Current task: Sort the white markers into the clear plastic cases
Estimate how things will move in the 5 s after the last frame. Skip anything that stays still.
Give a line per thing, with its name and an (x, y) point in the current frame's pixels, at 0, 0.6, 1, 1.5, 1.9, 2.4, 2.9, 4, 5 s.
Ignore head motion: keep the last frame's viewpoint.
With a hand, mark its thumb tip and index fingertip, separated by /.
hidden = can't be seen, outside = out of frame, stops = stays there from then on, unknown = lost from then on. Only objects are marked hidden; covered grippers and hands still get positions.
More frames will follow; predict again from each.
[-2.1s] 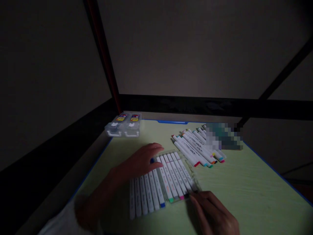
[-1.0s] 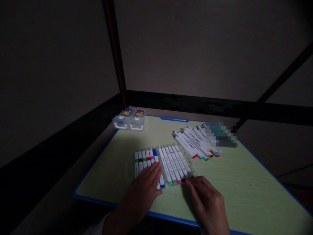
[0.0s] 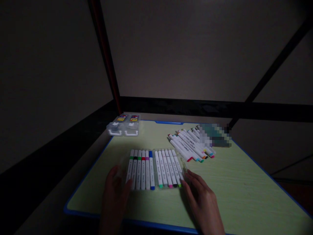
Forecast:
flat clear case of markers: (156, 169) (153, 167) (158, 167) (165, 164) (167, 165) (167, 167) (167, 168) (165, 169) (164, 171)
left hand: (128, 177)/(117, 166) (146, 174)/(120, 161) (149, 178)/(134, 158) (152, 185)/(156, 159) (154, 186)/(165, 163) (161, 187)/(174, 172) (170, 188)/(177, 176) (172, 188)/(179, 180) (173, 192)/(175, 173)
right hand: (185, 182)/(181, 175) (184, 184)/(178, 178) (184, 185)/(178, 179) (185, 189)/(186, 167) (186, 187)/(187, 165) (187, 187)/(188, 168) (185, 184)/(181, 175) (177, 181)/(180, 169) (190, 186)/(190, 174)

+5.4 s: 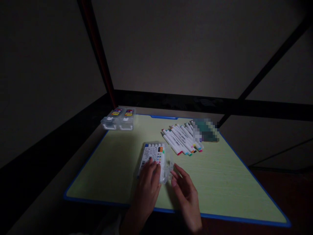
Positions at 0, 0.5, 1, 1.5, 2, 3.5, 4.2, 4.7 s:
flat clear case of markers: (154, 162) (156, 156) (159, 161) (166, 163) (168, 166) stops
left hand: (155, 180)/(161, 165) (146, 168)/(146, 158) (146, 161)/(140, 153) (148, 169)/(147, 160) (157, 170)/(151, 158) (158, 173)/(151, 160) stops
right hand: (174, 179)/(175, 167) (174, 168)/(176, 157) (177, 163)/(186, 151) (175, 167)/(182, 153) (174, 170)/(185, 157) (174, 170)/(184, 158) stops

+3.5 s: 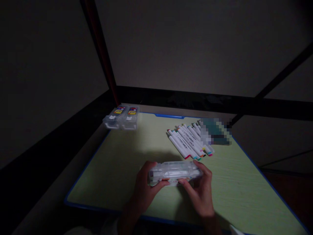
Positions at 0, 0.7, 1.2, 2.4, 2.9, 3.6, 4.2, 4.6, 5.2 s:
flat clear case of markers: (174, 173) (175, 173) (175, 173) (169, 165) (165, 165) (163, 165) (163, 167) (161, 165) (144, 157)
left hand: (164, 178)/(156, 165) (163, 178)/(155, 165) (163, 179)/(154, 165) (158, 169)/(149, 150) (153, 164)/(147, 152) (149, 163)/(146, 154) (169, 176)/(169, 163) (180, 185)/(181, 173) (159, 171)/(162, 163)
right hand: (181, 177)/(193, 164) (181, 176)/(192, 164) (181, 177)/(192, 165) (176, 173)/(186, 155) (173, 174)/(180, 158) (173, 174)/(177, 160) (188, 171)/(187, 161) (188, 172)/(187, 165) (188, 173)/(186, 164)

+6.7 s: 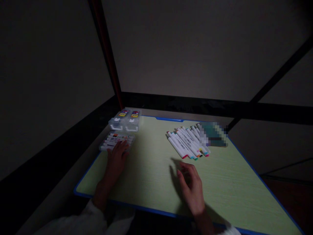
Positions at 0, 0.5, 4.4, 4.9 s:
left hand: (126, 152)/(129, 147) (126, 152)/(130, 146) (164, 150)/(165, 152) (165, 153)/(167, 155)

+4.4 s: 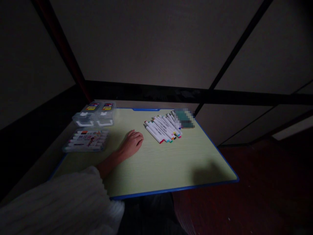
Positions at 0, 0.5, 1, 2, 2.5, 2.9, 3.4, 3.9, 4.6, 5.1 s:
narrow clear box with yellow label: (106, 114) (106, 114) (106, 114) (106, 114) (106, 114) (106, 114) (110, 113) (107, 114) (125, 115) (129, 128)
left hand: (142, 140)/(144, 142) (143, 143)/(145, 145) (142, 143)/(145, 145) (158, 164)/(159, 155) unknown

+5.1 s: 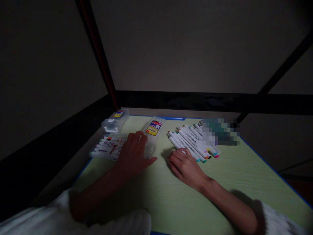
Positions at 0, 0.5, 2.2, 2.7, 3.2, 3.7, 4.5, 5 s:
narrow clear box with yellow label: (152, 136) (157, 135) (162, 139) (163, 141) (162, 143) (163, 148) stops
left hand: (153, 156)/(148, 141) (159, 152)/(154, 139) (157, 153)/(157, 139) (160, 157)/(160, 145) (162, 161)/(162, 148) (166, 169)/(165, 155) (165, 168)/(167, 154) (167, 170)/(169, 155)
right hand: (170, 161)/(169, 165) (171, 160)/(170, 163) (153, 219)/(144, 222) (173, 155)/(169, 150) (168, 155)/(163, 145) (168, 159)/(167, 153) (173, 157)/(165, 157) (170, 149)/(170, 151)

